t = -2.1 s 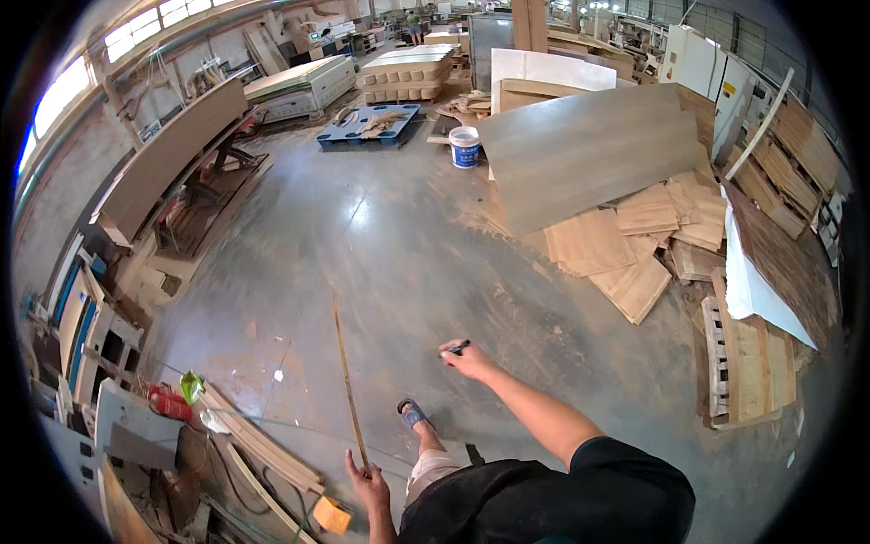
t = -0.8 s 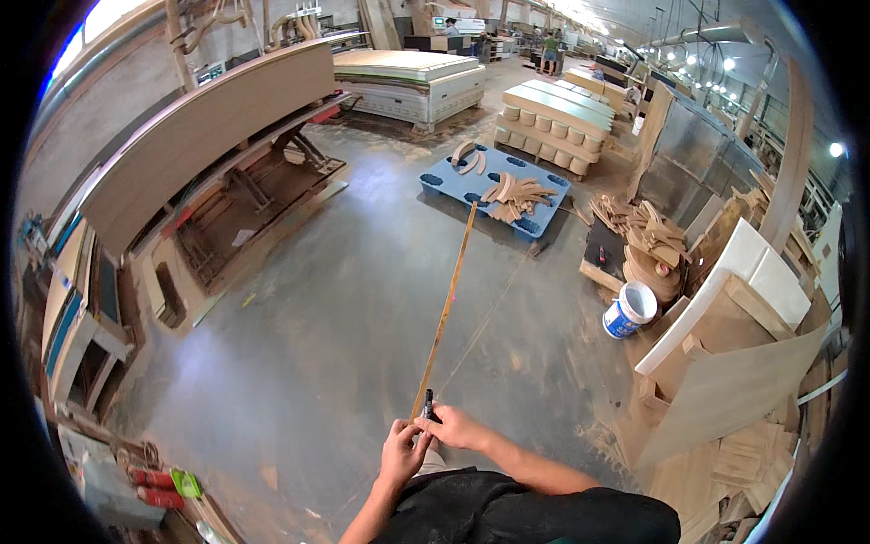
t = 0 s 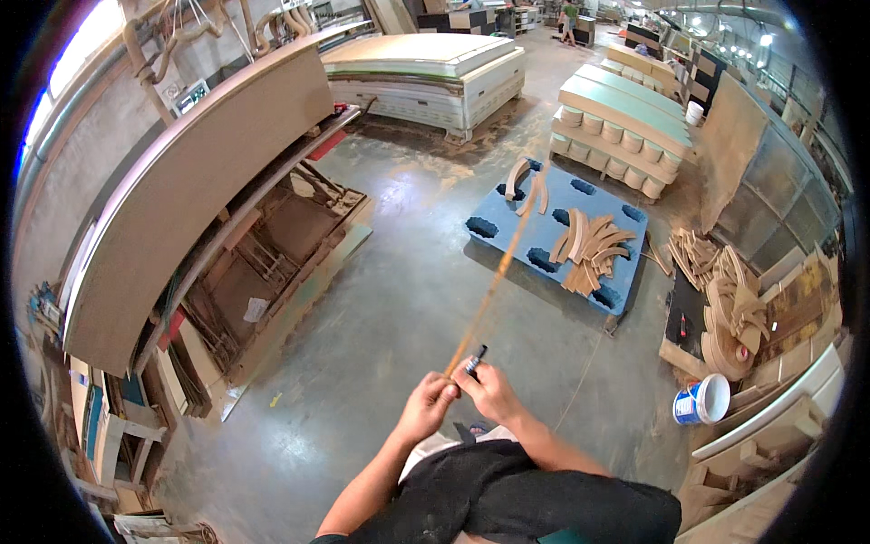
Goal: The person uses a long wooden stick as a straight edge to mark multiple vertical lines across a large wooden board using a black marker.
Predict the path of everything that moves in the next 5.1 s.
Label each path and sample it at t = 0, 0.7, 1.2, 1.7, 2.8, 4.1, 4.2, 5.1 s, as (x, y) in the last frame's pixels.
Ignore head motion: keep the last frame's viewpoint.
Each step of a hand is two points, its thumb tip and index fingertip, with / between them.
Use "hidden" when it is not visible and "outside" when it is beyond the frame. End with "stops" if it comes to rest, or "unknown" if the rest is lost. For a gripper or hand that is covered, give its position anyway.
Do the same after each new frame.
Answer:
long thin wooden stick: (500, 272) (409, 147) (445, 75) (472, 50) (532, 27) (509, 32) (506, 29) (492, 43)
black marker: (474, 362) (570, 106) (477, 82) (466, 62) (535, 41) (536, 29) (533, 27) (489, 30)
left hand: (456, 389)/(457, 393) (382, 193)/(383, 203) (413, 108)/(413, 115) (448, 76)/(448, 78) (495, 48)/(496, 47) (511, 30)/(513, 33) (511, 28)/(513, 31) (494, 43)/(497, 46)
right hand: (456, 371)/(457, 379) (561, 98)/(561, 101) (473, 76)/(474, 80) (457, 59)/(465, 61) (530, 40)/(532, 42) (534, 30)/(534, 31) (530, 29)/(530, 29) (492, 31)/(489, 32)

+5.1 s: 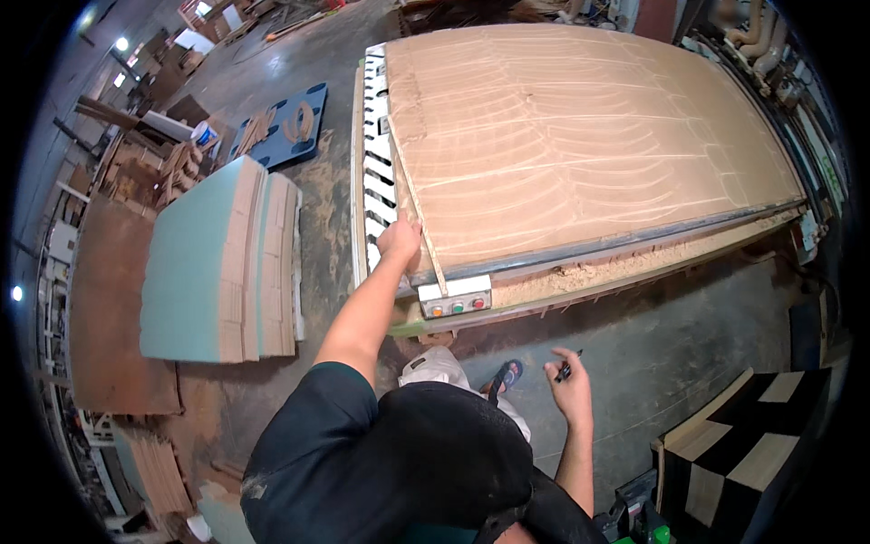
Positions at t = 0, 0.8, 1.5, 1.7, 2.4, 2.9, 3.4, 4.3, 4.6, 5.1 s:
long thin wooden stick: (415, 201) (419, 202) (409, 202) (406, 201) (414, 196) (422, 199) (421, 196) (416, 179) stops
black marker: (567, 367) (507, 319) (508, 335) (507, 339) (509, 345) (508, 342) (504, 345) stops
left hand: (419, 222)/(405, 219) (465, 308)/(433, 258) (442, 300)/(420, 263) (430, 282)/(416, 261) (430, 289)/(409, 271) (444, 307)/(422, 287) (430, 283)/(429, 256) (438, 262)/(422, 240) (440, 257)/(423, 239) (439, 269)/(425, 234)
right hand: (545, 369)/(552, 353) (490, 335)/(488, 307) (489, 343)/(491, 318) (487, 347)/(489, 322) (489, 352)/(492, 327) (489, 349)/(491, 326) (487, 352)/(487, 329) stops

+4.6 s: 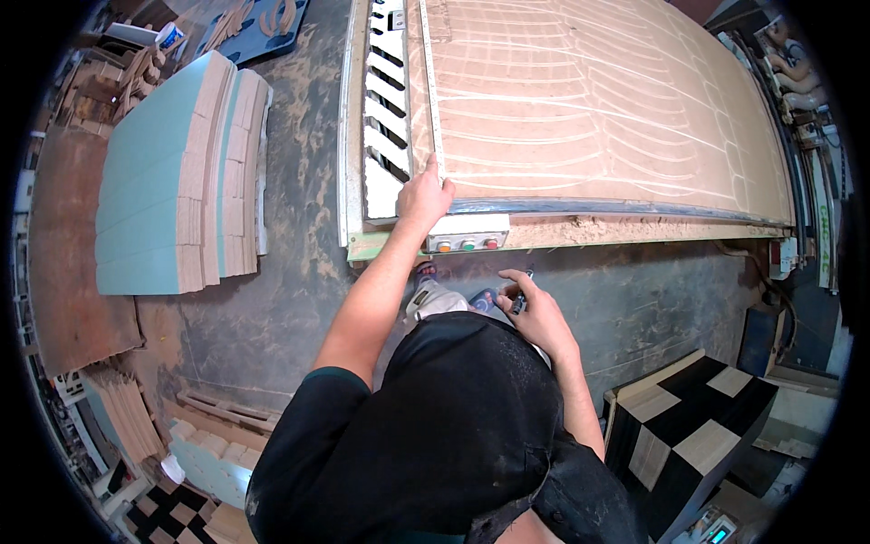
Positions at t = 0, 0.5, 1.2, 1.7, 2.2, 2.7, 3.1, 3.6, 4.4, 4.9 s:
long thin wooden stick: (431, 82) (433, 88) stops
black marker: (521, 298) (521, 302) (495, 220) (474, 192) (473, 193) (468, 191) (467, 190) (467, 189) (508, 194) (515, 220)
left hand: (448, 181)/(429, 156) (450, 196)/(436, 152) (444, 216)/(440, 169) (448, 209)/(443, 165) (442, 209)/(442, 165) (440, 210)/(440, 164) (440, 209)/(438, 163) (438, 208)/(438, 161) (439, 212)/(437, 161) (445, 206)/(436, 160)
right hand: (501, 301)/(504, 274) (500, 307)/(504, 281) (476, 236)/(478, 208) (455, 205)/(454, 180) (454, 203)/(452, 181) (451, 204)/(451, 181) (451, 202)/(450, 182) (456, 200)/(449, 180) (493, 189)/(493, 173) (500, 217)/(501, 198)

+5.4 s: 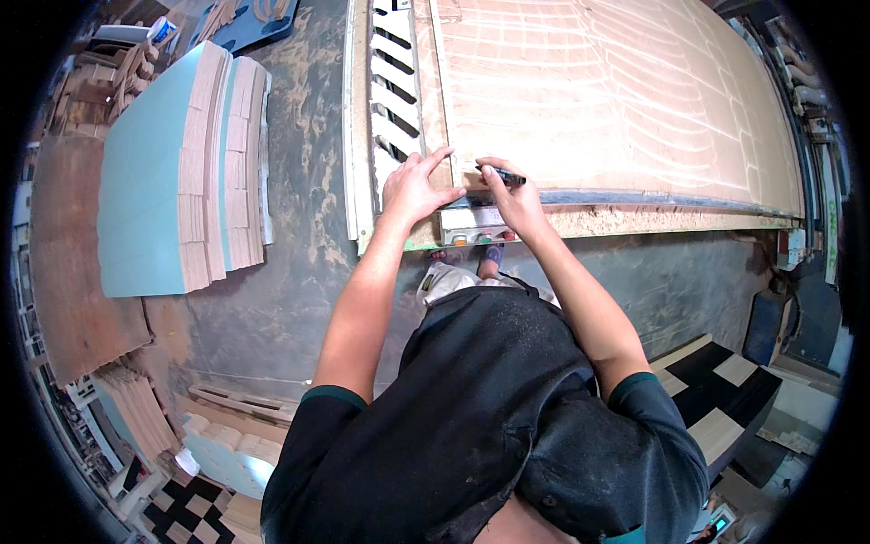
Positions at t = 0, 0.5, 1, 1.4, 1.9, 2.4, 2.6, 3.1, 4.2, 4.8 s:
black marker: (502, 174) (480, 147) (478, 144) (478, 145) (484, 145) (478, 145) (479, 146) (475, 145) (489, 133) (475, 120)
left hand: (462, 194)/(449, 148) (462, 194)/(451, 147) (463, 193)/(451, 147) (463, 194)/(451, 148) (462, 193)/(450, 147) (463, 194)/(451, 147) (462, 194)/(450, 147) (462, 194)/(451, 147) (456, 171)/(404, 133) (457, 171)/(413, 136)
right hand: (484, 172)/(484, 161) (469, 154)/(470, 152) (465, 151)/(465, 151) (463, 151)/(464, 155) (470, 150)/(472, 150) (465, 151)/(465, 153) (466, 150)/(466, 150) (464, 151)/(466, 150) (475, 136)/(475, 132) (463, 125)/(464, 126)

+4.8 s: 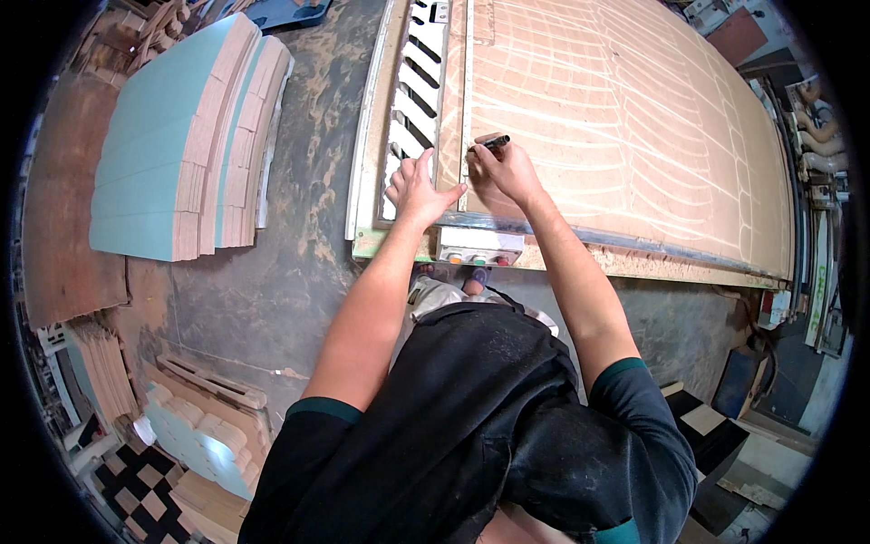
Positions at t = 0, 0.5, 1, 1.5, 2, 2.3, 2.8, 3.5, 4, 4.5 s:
black marker: (489, 144) (488, 142) (486, 143) (487, 143) (486, 144) (488, 142) (486, 142) (488, 120) (484, 118) (492, 118)
right hand: (477, 147)/(477, 148) (475, 146)/(475, 149) (474, 148)/(475, 154) (474, 148)/(477, 153) (473, 149)/(475, 151) (474, 147)/(477, 152) (473, 145)/(475, 148) (476, 123)/(477, 126) (473, 121)/(475, 127) (481, 121)/(484, 125)

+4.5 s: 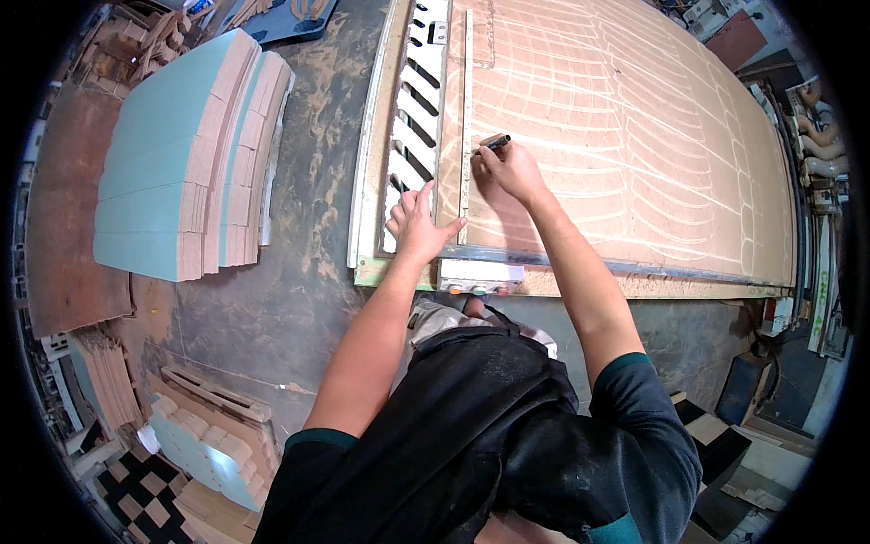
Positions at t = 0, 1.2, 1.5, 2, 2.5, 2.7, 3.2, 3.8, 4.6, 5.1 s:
black marker: (492, 144) (506, 128) (486, 122) (486, 121) (506, 109) (507, 100) (488, 94) (492, 93) (502, 98) (489, 82)
right hand: (480, 148)/(484, 151) (494, 128)/(491, 129) (473, 127)/(473, 130) (474, 126)/(473, 127) (492, 113)/(491, 114) (494, 102)/(494, 104) (476, 99)/(475, 104) (479, 97)/(479, 100) (490, 101)/(491, 106) (479, 86)/(478, 88)

